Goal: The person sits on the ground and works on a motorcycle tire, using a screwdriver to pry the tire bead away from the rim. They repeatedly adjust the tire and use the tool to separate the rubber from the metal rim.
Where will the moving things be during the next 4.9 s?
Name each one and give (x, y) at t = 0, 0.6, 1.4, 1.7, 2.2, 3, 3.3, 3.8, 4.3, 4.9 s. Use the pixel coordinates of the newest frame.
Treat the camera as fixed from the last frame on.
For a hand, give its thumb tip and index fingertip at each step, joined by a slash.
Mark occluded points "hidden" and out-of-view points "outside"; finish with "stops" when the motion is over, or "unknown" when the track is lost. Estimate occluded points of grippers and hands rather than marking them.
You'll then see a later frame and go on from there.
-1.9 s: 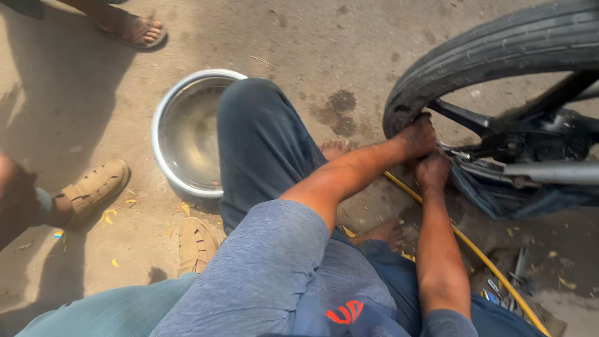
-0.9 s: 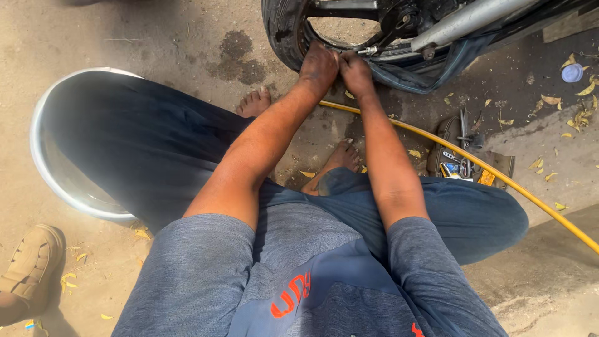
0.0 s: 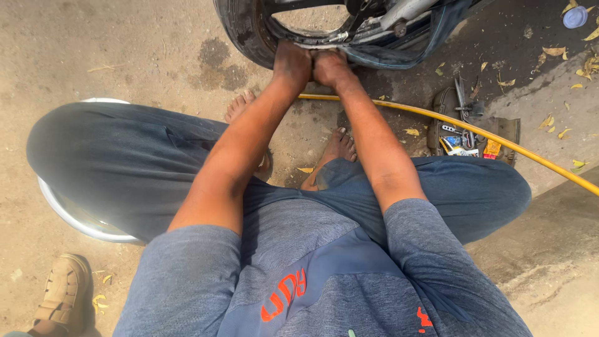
motorcycle wheel with black tire: (323, 23) outside outside (334, 16) (350, 22) (371, 24) (358, 29) (349, 41) (356, 31) outside
dark rubber inner tube: (398, 60) (389, 53) (389, 41) (382, 43) (384, 34) (382, 51) (372, 43) (374, 50) (376, 51) (382, 62)
left hand: (304, 70)/(299, 63) (188, 10)/outside outside (290, 59)/(282, 56) (316, 78)/(316, 40) (308, 50)/(307, 28) (293, 39)/(290, 29) (295, 48)/(294, 42) outside outside
right hand: (308, 68)/(308, 57) (291, 76)/(302, 57) (285, 59)/(295, 50) (323, 56)/(344, 39) (339, 46)/(341, 35) (325, 73)/(333, 65) (316, 79)/(326, 57) (303, 67)/(309, 54) (313, 73)/(322, 59) (294, 77)/(308, 65)

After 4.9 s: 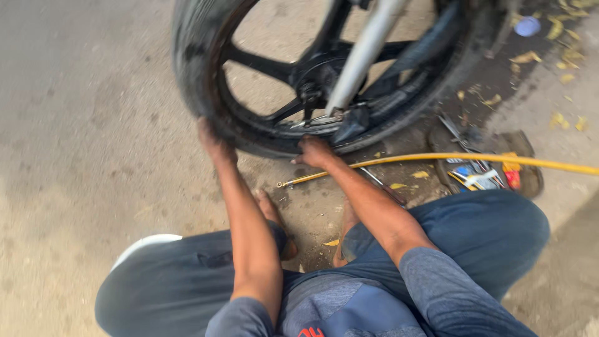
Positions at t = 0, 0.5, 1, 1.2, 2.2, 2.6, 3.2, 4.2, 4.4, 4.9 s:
motorcycle wheel with black tire: (328, 66) (301, 53) (316, 86) (312, 109) (360, 96) (356, 89) (357, 101) (336, 119) (328, 115) (322, 100)
dark rubber inner tube: (356, 122) (342, 91) (342, 91) (325, 104) (304, 116) (309, 123) (373, 109) hidden hidden hidden
left hand: (203, 121)/(208, 111) (239, 24)/outside (306, 129)/(290, 118) (348, 153)/(341, 128) (351, 146)/(344, 134) (327, 139)/(325, 129) (308, 141)/(300, 133) (315, 147)/(304, 135) (310, 143)/(304, 134) (305, 137)/(304, 133)
right hand: (294, 162)/(302, 147) (253, 144)/(264, 129) (341, 131)/(354, 128) (365, 104)/(375, 100) (344, 113)/(350, 107) (342, 131)/(336, 117) (322, 136)/(323, 131) (389, 125)/(393, 116) (376, 130)/(381, 121) (363, 140)/(365, 125)

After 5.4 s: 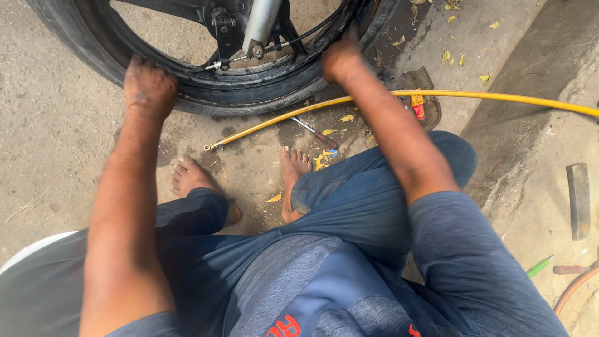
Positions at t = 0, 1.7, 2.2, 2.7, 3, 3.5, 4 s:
motorcycle wheel with black tire: (229, 45) hidden hidden hidden (276, 29) (249, 30) (251, 30)
red-handled screwdriver: (316, 134) (316, 134) (313, 134) (297, 154) (259, 133) (266, 47) outside

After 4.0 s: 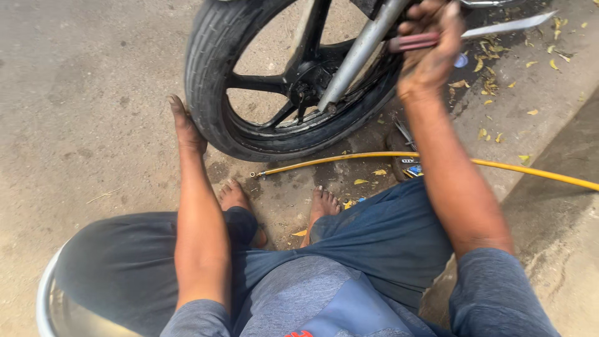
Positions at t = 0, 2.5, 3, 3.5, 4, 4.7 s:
motorcycle wheel with black tire: (299, 75) (292, 96) (288, 94) (287, 97) (285, 97) (298, 87)
red-handled screwdriver: (463, 35) hidden (308, 92) (289, 87) (283, 84) (274, 99)
left hand: (170, 101)/(204, 90) (255, 70)/(214, 41) (251, 70)/(215, 39) (251, 70)/(223, 53) (255, 76)/(225, 55) (256, 89)/(215, 43)
right hand: (450, 13)/(421, 14) (368, 65)/(371, 75) (310, 114)/(314, 107) (301, 99)/(289, 93) (291, 96)/(281, 96) (274, 112)/(262, 109)

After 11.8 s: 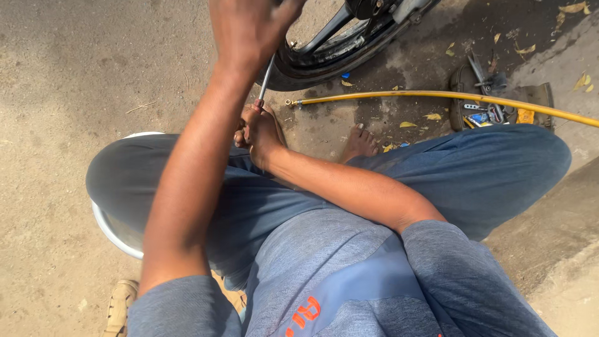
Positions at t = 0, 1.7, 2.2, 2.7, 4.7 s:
red-handled screwdriver: (263, 92) (328, 59) (316, 68) (274, 101) hidden
right hand: (240, 110)/(240, 115) (347, 68)/(337, 54) (332, 76)/(324, 63) (257, 117)/(254, 128) (294, 101)/(292, 99)

